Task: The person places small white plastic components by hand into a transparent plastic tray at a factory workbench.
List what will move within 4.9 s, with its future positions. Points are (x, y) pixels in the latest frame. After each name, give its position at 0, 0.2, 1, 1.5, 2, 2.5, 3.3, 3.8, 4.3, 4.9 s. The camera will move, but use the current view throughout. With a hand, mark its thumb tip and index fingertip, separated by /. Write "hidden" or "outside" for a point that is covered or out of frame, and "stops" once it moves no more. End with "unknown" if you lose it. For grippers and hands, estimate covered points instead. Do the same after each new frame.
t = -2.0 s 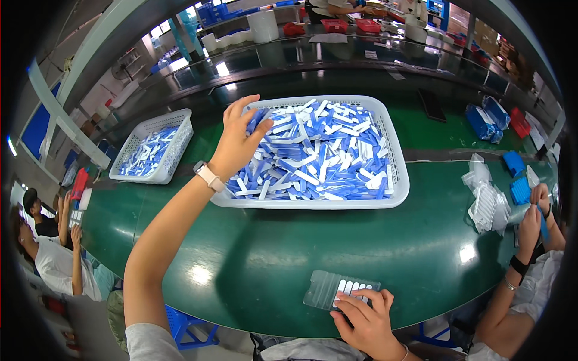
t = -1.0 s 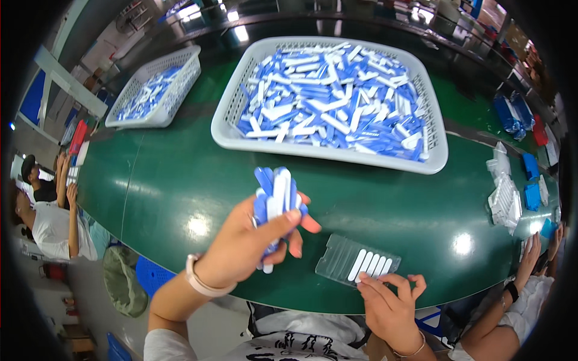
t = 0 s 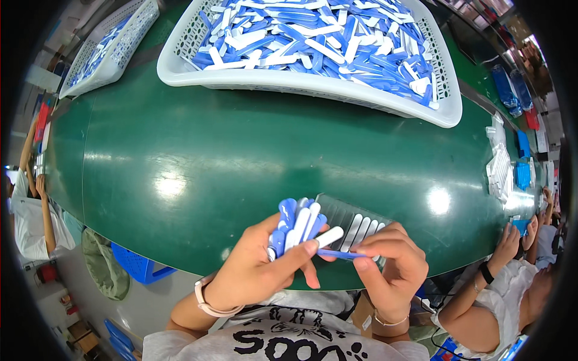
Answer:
bunch of blue and white plastic sticks: (296, 227) (292, 228) (297, 232) (300, 243) (288, 234) (286, 234) (292, 231) (283, 226) (282, 231) (242, 216)
blue and white plastic stick: (342, 255) (340, 260) (338, 258) (325, 234) (346, 225) (353, 225) (343, 229) stops
blue and white plastic stick: hidden hidden hidden hidden hidden hidden (330, 247) (378, 217) (340, 222) (453, 215)
left hand: (316, 244)/(320, 226) (307, 243)/(312, 224) (314, 252)/(324, 242) (316, 266)/(321, 265) (302, 255)/(309, 251) (300, 250)/(309, 239) (311, 246)/(317, 240) (305, 236)/(306, 227) (302, 241)/(305, 233) (266, 225)/(274, 218)
right hand: (348, 260)/(359, 251) (351, 263)/(362, 258) (340, 273)/(346, 249) (319, 260)/(322, 246) (359, 229)/(362, 212) (364, 220)/(368, 209) (347, 241)/(346, 234) (375, 233)/(370, 221) (345, 259)/(338, 233) (352, 242)/(353, 233)

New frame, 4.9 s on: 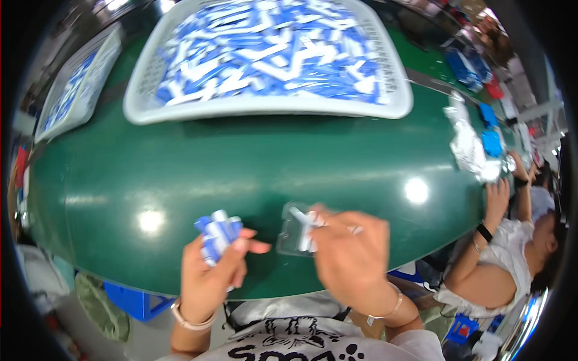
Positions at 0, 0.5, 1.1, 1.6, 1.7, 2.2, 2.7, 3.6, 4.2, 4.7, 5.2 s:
bunch of blue and white plastic sticks: (218, 236) (205, 240) (201, 240) (203, 238) (202, 237) (182, 235) (176, 231) (296, 251) (317, 255) (304, 245) (315, 250)
clear slotted plastic tray: (320, 230) (320, 235) (401, 204) (432, 201) stops
clear slotted plastic tray: hidden hidden hidden hidden hidden (310, 227) (339, 225) (349, 229) stops
clear slotted plastic tray: hidden hidden hidden hidden hidden (270, 263) (264, 234) stops
blue and white plastic stick: hidden hidden hidden hidden hidden hidden hidden (328, 250) (356, 253) (381, 223) (376, 228)
blue and white plastic stick: hidden hidden hidden hidden hidden hidden hidden hidden hidden (340, 247) (351, 255)
left hand: (241, 240)/(247, 233) (226, 241)/(233, 236) (220, 241)/(227, 234) (228, 237)/(232, 226) (226, 238)/(231, 229) (196, 229)/(200, 218) (186, 226)/(192, 215) (317, 263)/(320, 250) (334, 264)/(336, 249) (325, 251)/(325, 243) (333, 259)/(333, 251)
right hand: (323, 241)/(321, 232) (293, 268)/(296, 240) (395, 231)/(400, 179) (462, 165)/(452, 142) (460, 172)/(456, 146) (299, 270)/(291, 231) (325, 260)/(328, 197) (337, 249)/(336, 234) (358, 257)/(360, 243) (380, 251)/(384, 239) (377, 258)/(383, 238)

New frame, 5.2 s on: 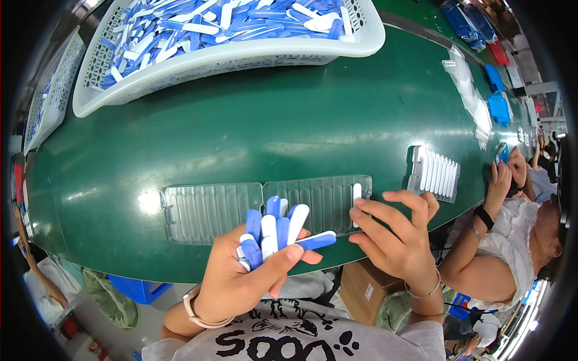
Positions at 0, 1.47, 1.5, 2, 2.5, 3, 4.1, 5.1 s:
bunch of blue and white plastic sticks: (270, 233) (273, 236) (273, 234) (260, 237) (257, 247) (249, 228) (273, 242) (254, 235)
blue and white plastic stick: (315, 241) (342, 208) stops
blue and white plastic stick: hidden (302, 252) (304, 253) (367, 216) (330, 208) stops
blue and white plastic stick: hidden hidden hidden (309, 244) (305, 248) (309, 262) (317, 221) (317, 221)
blue and white plastic stick: hidden hidden hidden hidden hidden (274, 218) (299, 229) hidden
left hand: (291, 246)/(296, 234) (293, 253)/(302, 245) (294, 254)/(303, 246) (282, 249)/(288, 243) (277, 255)/(283, 245) (270, 244)/(282, 233) (283, 253)/(295, 238) (270, 247)/(282, 235)
right hand: (360, 239)/(365, 216) (338, 257)/(327, 240) (335, 265)/(321, 254) (376, 223)/(374, 214) (336, 218)/(334, 189) (328, 279)/(323, 285) (314, 239)/(314, 202) (346, 199)/(336, 192)

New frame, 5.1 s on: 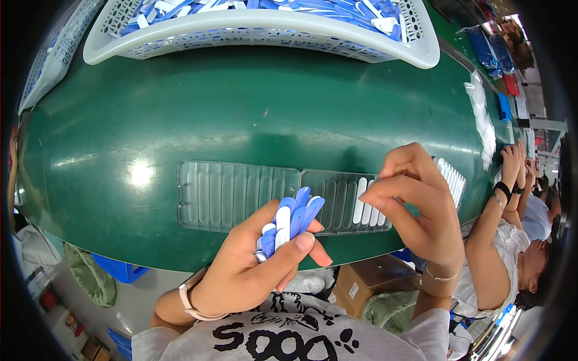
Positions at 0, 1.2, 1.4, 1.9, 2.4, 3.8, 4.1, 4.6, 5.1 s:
bunch of blue and white plastic sticks: (288, 224) (298, 235) (291, 234) (286, 233) (290, 232) (283, 231) (279, 234) (271, 227) (285, 218)
blue and white plastic stick: (359, 200) (359, 200) (359, 200) (359, 200) (359, 200) (349, 215) (344, 211) hidden hidden
blue and white plastic stick: hidden (388, 146) (389, 148) (377, 226) (372, 192) (364, 200) stops
blue and white plastic stick: hidden hidden hidden hidden hidden hidden hidden (316, 223) (347, 202)
left hand: (307, 238)/(317, 226) (313, 253)/(323, 238) (307, 251)/(317, 236) (302, 248)/(313, 233) (306, 244)/(316, 231) (298, 246)/(306, 234) (297, 250)/(304, 238) (290, 243)/(306, 232) (306, 232)/(317, 230)
right hand: (383, 197)/(378, 188) (391, 156)/(395, 142) (393, 155)/(398, 145) (376, 245)/(378, 255) (386, 205)/(392, 199) (354, 202)/(359, 171) (349, 196)/(355, 175) (336, 221)/(332, 212) (351, 241)/(359, 216)

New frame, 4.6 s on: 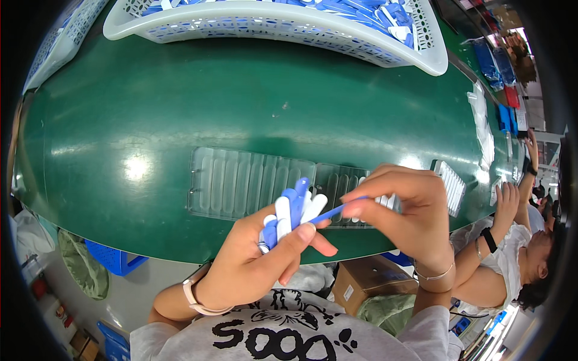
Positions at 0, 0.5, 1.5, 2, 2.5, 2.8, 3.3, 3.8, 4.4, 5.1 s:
bunch of blue and white plastic sticks: (289, 214) (303, 206) (293, 210) (299, 210) (303, 220) (298, 213) (280, 222) (277, 220) (279, 252) (284, 234)
clear slotted plastic tray: (358, 196) (358, 196) (358, 196) (358, 196) (358, 196) (358, 196) (358, 196) (358, 196) (358, 196) (386, 204)
blue and white plastic stick: (334, 211) (360, 196) (358, 197) (358, 197) (358, 197) (358, 197) (358, 197) (358, 197) (358, 197) hidden
blue and white plastic stick: hidden hidden hidden hidden (344, 216) (365, 183) (333, 204) (333, 202) (332, 200) hidden
left hand: (309, 230)/(323, 222) (325, 219)/(333, 219) (309, 218)/(319, 216) (318, 219)/(328, 216) (327, 229)/(335, 231) (320, 219)/(333, 220) (291, 206)/(323, 221) (296, 206)/(310, 242) (300, 255)/(316, 255) (306, 235)/(312, 224)
right hand: (354, 209)/(352, 200) (362, 234)/(371, 209) (355, 228)/(359, 213) (362, 233)/(372, 215) (369, 203)/(366, 199) (392, 170)/(390, 169) (347, 187)/(348, 167) (338, 215)/(340, 197) (317, 259)/(316, 231) (375, 235)/(395, 169)

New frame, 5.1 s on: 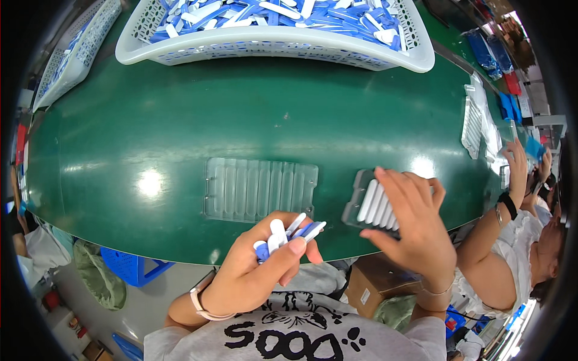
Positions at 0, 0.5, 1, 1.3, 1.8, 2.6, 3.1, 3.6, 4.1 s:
bunch of blue and white plastic sticks: (284, 237) (268, 242) (256, 247) (249, 239) (211, 210) (198, 212) (213, 224) (209, 216) (209, 211)
clear slotted plastic tray: (383, 204) (422, 180) stops
blue and white plastic stick: hidden hidden hidden (298, 233) (303, 240) (308, 241) (320, 188) (301, 197) (299, 178)
left hand: (302, 237)/(309, 227) (287, 244)/(292, 238) (272, 257)/(283, 250) (270, 249)/(276, 248) (225, 217)/(238, 217) (211, 220)/(221, 216) (221, 234)/(238, 228) (219, 224)/(230, 220) (223, 217)/(230, 210)
right hand: (375, 235)/(388, 170) (312, 248)/(310, 228) (313, 240)/(299, 232) (312, 213)/(288, 196) (315, 214)/(313, 197) (312, 237)/(307, 230) (322, 210)/(315, 205) (296, 237)/(307, 206) (300, 241)/(313, 171)

